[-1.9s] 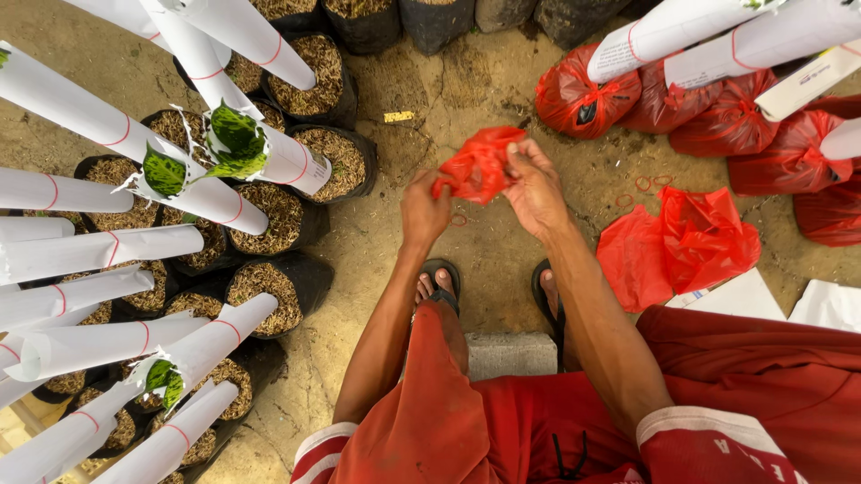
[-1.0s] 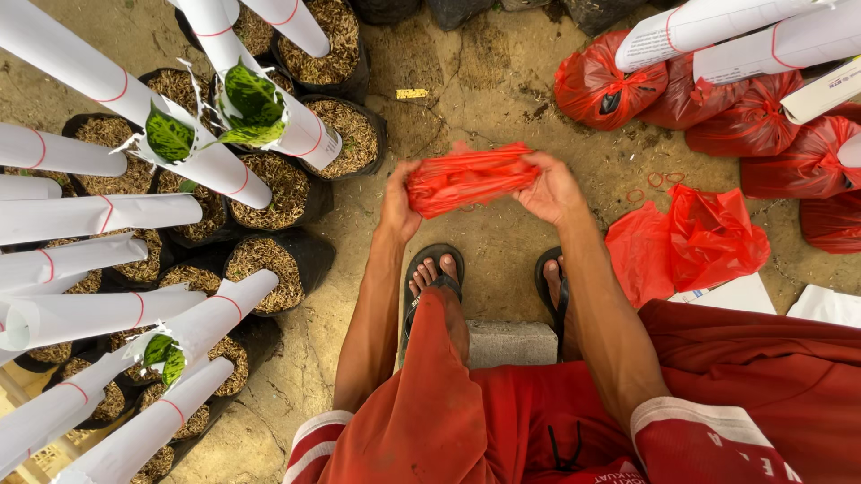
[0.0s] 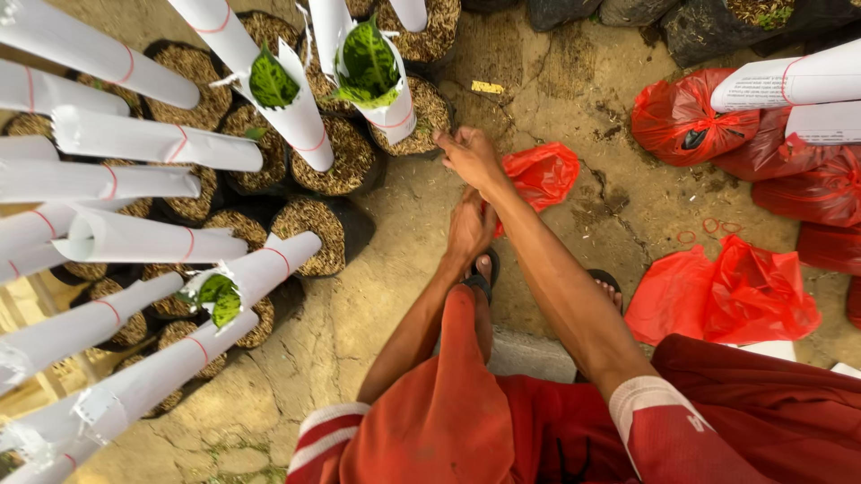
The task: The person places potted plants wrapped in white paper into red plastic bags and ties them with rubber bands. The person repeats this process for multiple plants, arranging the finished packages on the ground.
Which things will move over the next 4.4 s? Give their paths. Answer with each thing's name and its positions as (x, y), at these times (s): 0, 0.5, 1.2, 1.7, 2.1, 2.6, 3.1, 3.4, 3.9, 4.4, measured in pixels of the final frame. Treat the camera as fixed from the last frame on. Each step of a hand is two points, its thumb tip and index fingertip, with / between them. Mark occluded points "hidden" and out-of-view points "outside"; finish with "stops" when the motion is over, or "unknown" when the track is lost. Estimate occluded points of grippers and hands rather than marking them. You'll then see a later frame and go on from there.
red plastic bag: (538, 177) (496, 194) (483, 151) (479, 150) (477, 150) (471, 173) (508, 163) (513, 164) (536, 167) (528, 172)
potted plant wrapped in white paper: (390, 105) (577, 112) (589, 133) (580, 90) (545, 114) (505, 124) (514, 132) (517, 135) (544, 119) (536, 148)
left hand: (492, 202)/(494, 189) (460, 182)/(472, 172) (468, 160)/(485, 139) (488, 172)/(465, 157) (471, 165)/(469, 158) (458, 155)/(457, 153) (458, 136)/(462, 139) (480, 141)/(480, 140) (500, 135)/(488, 140) (498, 133)/(496, 140)
right hand: (443, 137)/(450, 152) (567, 112)/(543, 113) (586, 167)/(570, 168) (550, 162)/(561, 177) (515, 183)/(514, 194) (552, 153)/(547, 151) (556, 148)/(555, 145) (570, 126)/(576, 125) (593, 128)/(600, 129) (576, 164)/(591, 135)

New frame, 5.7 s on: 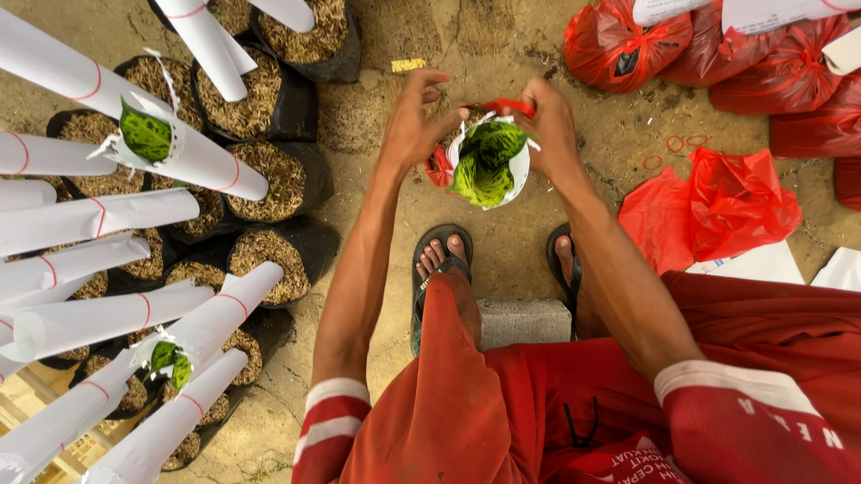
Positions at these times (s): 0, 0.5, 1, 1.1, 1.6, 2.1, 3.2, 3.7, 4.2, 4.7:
red plastic bag: (464, 141) (454, 171) (477, 174) (476, 173) (461, 144) (469, 144) (467, 145) (458, 143) (461, 149) (474, 148)
potted plant wrapped in white paper: (487, 159) (491, 181) (485, 161) (482, 139) (502, 142) (508, 124) (494, 166) (496, 122) (473, 91) (491, 91)
left hand: (458, 119)/(441, 89) (466, 146)/(461, 121) (449, 137)/(440, 106) (439, 181)/(415, 129) (467, 172)/(453, 157) (470, 169)/(449, 161) (468, 183)/(450, 171) (477, 155)/(459, 164) (466, 159)/(466, 146) (466, 150)/(464, 134)
right hand: (516, 109)/(529, 109) (486, 120)/(495, 123) (522, 153)/(525, 147) (519, 165)/(520, 139) (498, 169)/(490, 155) (482, 177)/(502, 145) (506, 167)/(507, 150) (486, 176)/(478, 169) (486, 147)/(478, 138) (494, 170)/(479, 166)

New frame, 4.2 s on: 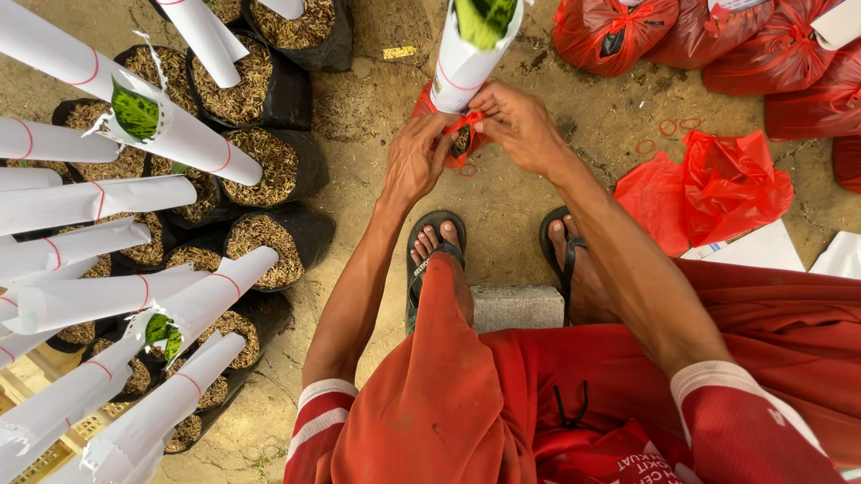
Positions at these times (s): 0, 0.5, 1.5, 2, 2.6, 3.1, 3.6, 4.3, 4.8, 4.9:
red plastic bag: (452, 124) (465, 123) (466, 122) (456, 116) (470, 136) (473, 136) (476, 128) (465, 135) stops
potted plant wrapped in white paper: (463, 65) (480, 64) (493, 82) (503, 85) (489, 80) (494, 87) (494, 82) (492, 90) stops
left hand: (456, 133)/(456, 120) (457, 124)/(454, 108) (453, 133)/(455, 108) (466, 143)/(460, 109) (471, 144)/(444, 112) (466, 147)/(444, 113) (467, 145)/(448, 112) (467, 154)/(450, 124) (467, 155)/(463, 148) (464, 153)/(460, 144)
right hand: (477, 122)/(469, 113) (485, 145)/(470, 141) (501, 166)/(478, 157) (492, 167)/(483, 166) (478, 126)/(491, 132) (479, 143)/(476, 132) (478, 137)/(481, 136) (484, 145)/(479, 147) (485, 138)/(483, 147) (486, 143)/(482, 137)

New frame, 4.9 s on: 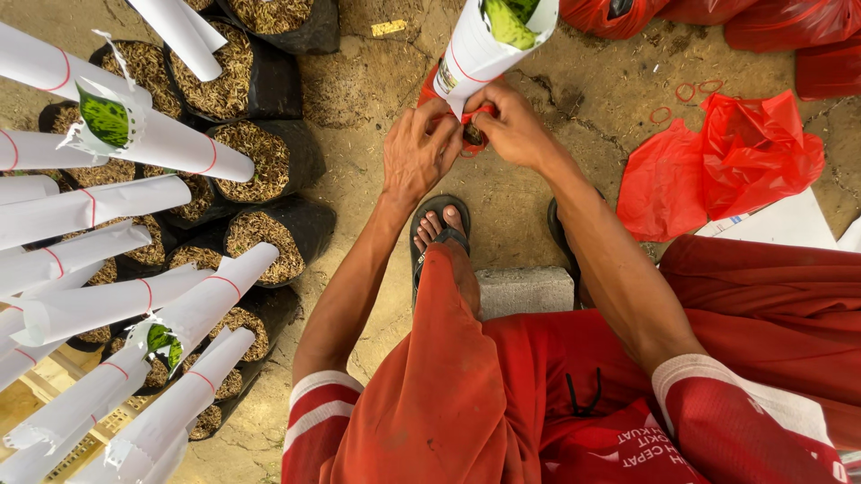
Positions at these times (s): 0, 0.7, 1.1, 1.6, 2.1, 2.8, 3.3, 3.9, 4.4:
red plastic bag: (457, 110) (454, 106) (454, 107) (445, 103) (453, 108) (456, 98) (461, 107) (451, 96) (443, 98)
potted plant wrapped in white paper: (475, 56) (476, 63) (476, 61) (469, 60) (464, 62) (495, 66) (489, 69) stops
left hand: (455, 131)/(449, 123) (453, 117)/(454, 122) (441, 102)/(430, 116) (458, 117)/(451, 108) (455, 115)/(461, 116) (459, 117)/(463, 123) (460, 117)/(461, 122) (463, 114)/(458, 112) (464, 119)/(448, 109)
right hand: (478, 118)/(473, 113) (465, 125)/(460, 112) (465, 121)/(463, 112) (463, 115)/(461, 113) (486, 96)/(481, 79) (486, 89)/(494, 76) (498, 86)/(506, 83) (476, 118)/(478, 110) (477, 121)/(475, 118)

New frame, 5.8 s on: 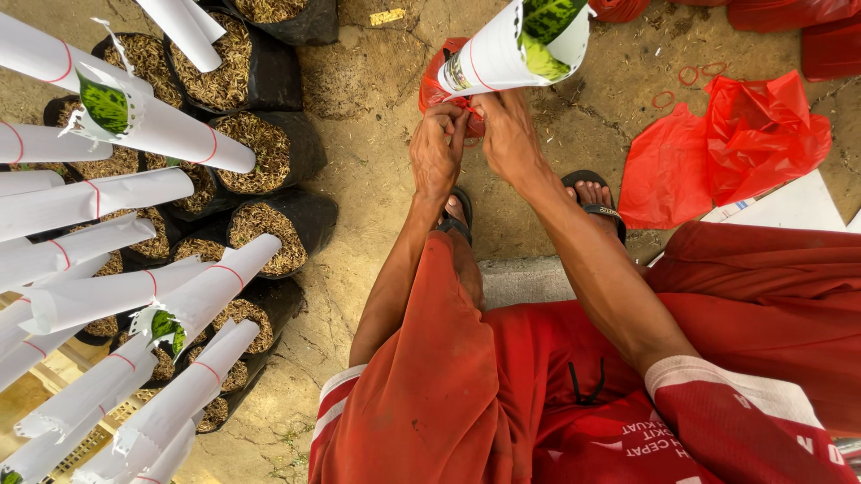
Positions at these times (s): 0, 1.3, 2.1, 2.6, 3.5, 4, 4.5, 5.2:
red plastic bag: (448, 94) (463, 103) (607, 62) (646, 45) stops
potted plant wrapped in white paper: (487, 62) (486, 58) (715, 16) outside stops
red plastic bag: (766, 134) (766, 134) (766, 134) (761, 129) (517, 42) (464, 76) (437, 123) (403, 135)
left hand: (464, 114)/(450, 122) (419, 119)/(423, 117) (455, 140)/(442, 117) (675, 432)/(718, 323) (553, 239)/(496, 142) (404, 106)/(405, 94) (396, 134)/(394, 122) (384, 161)/(372, 145)
right hand: (487, 113)/(476, 104) (494, 106)/(506, 62) (576, 74)/(665, 61) (776, 72)/(827, 43) (558, 70)/outside (496, 90)/(518, 55) (490, 82)/(484, 75) (400, 53)/(403, 30)

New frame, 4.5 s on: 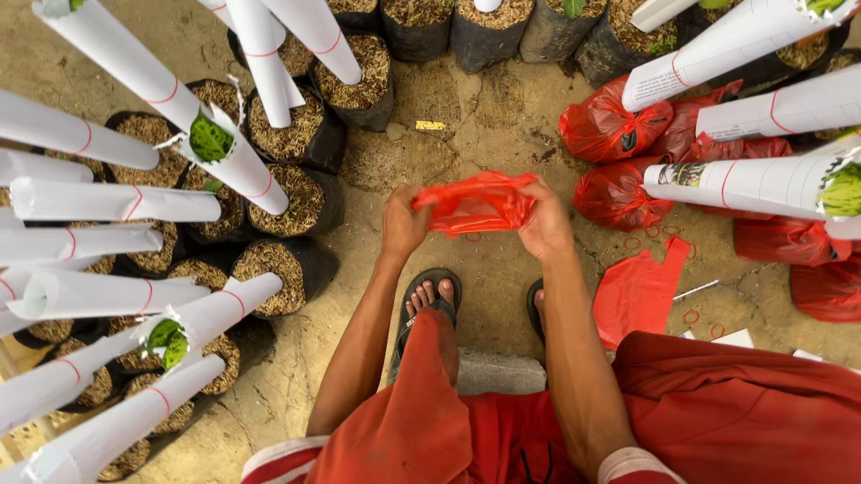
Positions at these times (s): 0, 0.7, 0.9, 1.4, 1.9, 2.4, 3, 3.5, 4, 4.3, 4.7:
red plastic bag: (475, 203) (444, 203) (438, 202) (440, 192) (413, 217) (417, 218) (427, 220) (451, 216) (475, 198) (484, 189) (483, 202)
potted plant wrapped in white paper: (323, 40) (323, 40) (349, 61) (431, 61) (516, 170) (505, 163) (447, 177) (434, 181) (451, 184) (445, 175) (459, 195)
left hand: (429, 201)/(431, 192) (412, 219)/(407, 203) (419, 220)/(426, 216) (413, 216)/(418, 190) (378, 211)/(414, 191) (399, 213)/(413, 191) (413, 212)/(401, 203) (408, 205)/(411, 203) (423, 203)/(419, 220) (413, 183)/(423, 199) (437, 189)/(428, 191)
right hand: (522, 188)/(518, 181) (460, 143)/(468, 129) (389, 97)/(403, 111) (464, 124)/(470, 137) (519, 201)/(505, 190) (507, 208)/(499, 209) (518, 180)/(516, 187) (498, 184)/(502, 190) (516, 178)/(517, 175) (506, 170)/(515, 175) (490, 180)/(500, 178)

